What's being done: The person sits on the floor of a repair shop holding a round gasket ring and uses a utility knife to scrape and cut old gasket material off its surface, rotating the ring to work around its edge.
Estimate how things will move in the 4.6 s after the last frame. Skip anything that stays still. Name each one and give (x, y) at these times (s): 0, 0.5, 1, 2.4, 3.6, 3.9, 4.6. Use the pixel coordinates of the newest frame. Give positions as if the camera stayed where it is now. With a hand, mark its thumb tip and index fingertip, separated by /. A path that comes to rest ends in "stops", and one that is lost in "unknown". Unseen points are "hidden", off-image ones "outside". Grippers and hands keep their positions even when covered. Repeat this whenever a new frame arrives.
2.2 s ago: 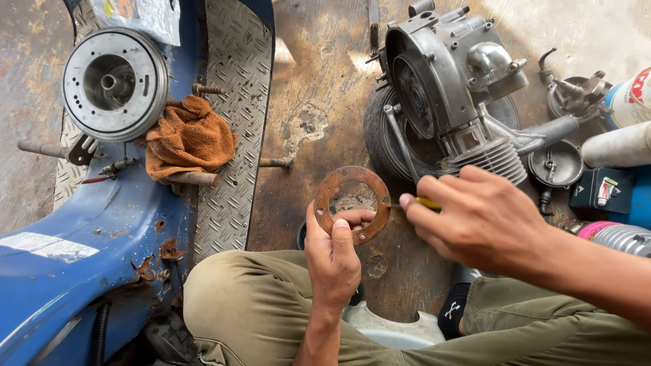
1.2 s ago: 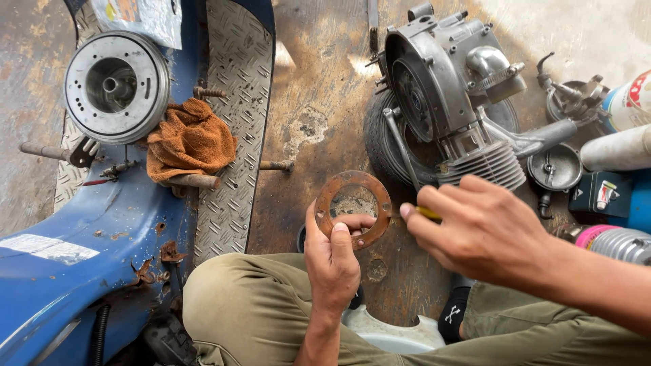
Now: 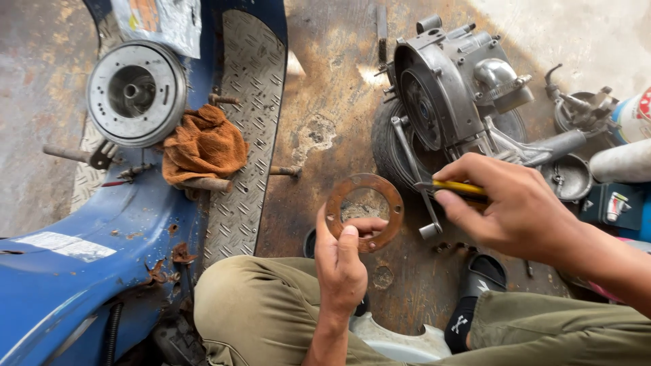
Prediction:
rusty brown gasket ring: (364, 212) (370, 222) (376, 204) (387, 183) (392, 191) (400, 196) (401, 202)
yellow utility knife: (463, 189) (465, 205) (443, 212) (450, 202) (408, 205) (404, 205) (405, 213)
left hand: (349, 229)/(346, 195) (354, 243)/(356, 207) (415, 245)/(372, 200) (356, 212)/(372, 218) (382, 224)/(361, 190) (388, 229)/(366, 189) (387, 227)/(378, 190)
right hand: (447, 203)/(446, 182) (442, 183)/(433, 186) (411, 206)/(409, 194) (422, 190)/(426, 181) (422, 220)/(407, 193) (423, 218)/(411, 198) (425, 226)/(417, 200)

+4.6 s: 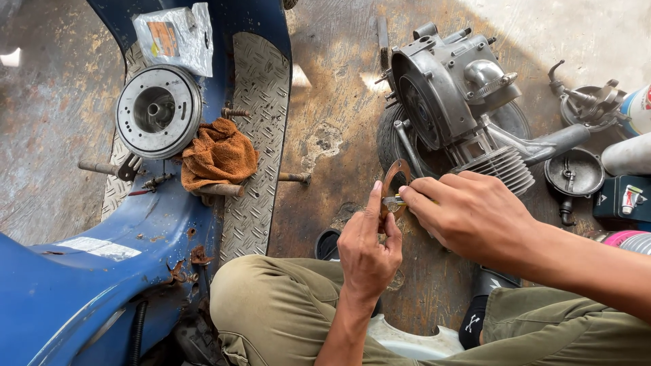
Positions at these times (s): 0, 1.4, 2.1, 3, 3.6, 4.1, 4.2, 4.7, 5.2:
rusty brown gasket ring: (399, 193) (394, 194) (386, 192) (388, 194) (389, 195) (385, 200) (383, 201) (386, 198) (384, 206)
yellow utility knife: (401, 201) (419, 186) (438, 184) (439, 184) (438, 184) (436, 188) (436, 188) (437, 185) (455, 188)
left hand: (389, 216)/(376, 182) (386, 217)/(371, 183) (370, 217)/(354, 186) (375, 219)/(354, 189) (374, 218)/(355, 190) (345, 211)/(364, 212) (341, 212)/(361, 216) (369, 212)/(387, 214) (365, 212)/(380, 212)
right hand: (420, 212)/(411, 189) (428, 197)/(415, 185) (423, 193)/(417, 190) (423, 194)/(415, 188) (423, 196)/(408, 180) (422, 200)/(407, 190) (422, 201)/(407, 190) (422, 197)/(410, 188) (424, 186)/(417, 173)

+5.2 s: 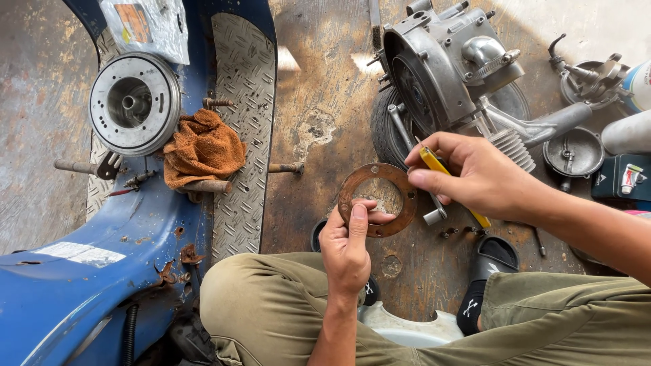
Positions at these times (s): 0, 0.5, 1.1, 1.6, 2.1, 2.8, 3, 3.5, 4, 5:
rusty brown gasket ring: (376, 200) (389, 219) (388, 231) (393, 210) (402, 210) (403, 212) (401, 212) stops
yellow utility knife: (450, 181) (432, 185) (424, 193) (412, 180) (415, 181) (407, 184) (405, 186) (401, 191) stops
left hand: (356, 208)/(372, 206) (367, 205)/(371, 194) (407, 214)/(384, 201) (355, 204)/(368, 189) (384, 216)/(381, 183) (388, 222)/(386, 180) stops
right hand: (417, 179)/(410, 166) (416, 198)/(411, 197) (411, 208)/(405, 207) (404, 190)/(398, 173) (401, 185)/(420, 179) (397, 185)/(426, 188) (396, 186)/(423, 189) (393, 189)/(419, 193) (394, 191)/(417, 194) (392, 189)/(413, 191)

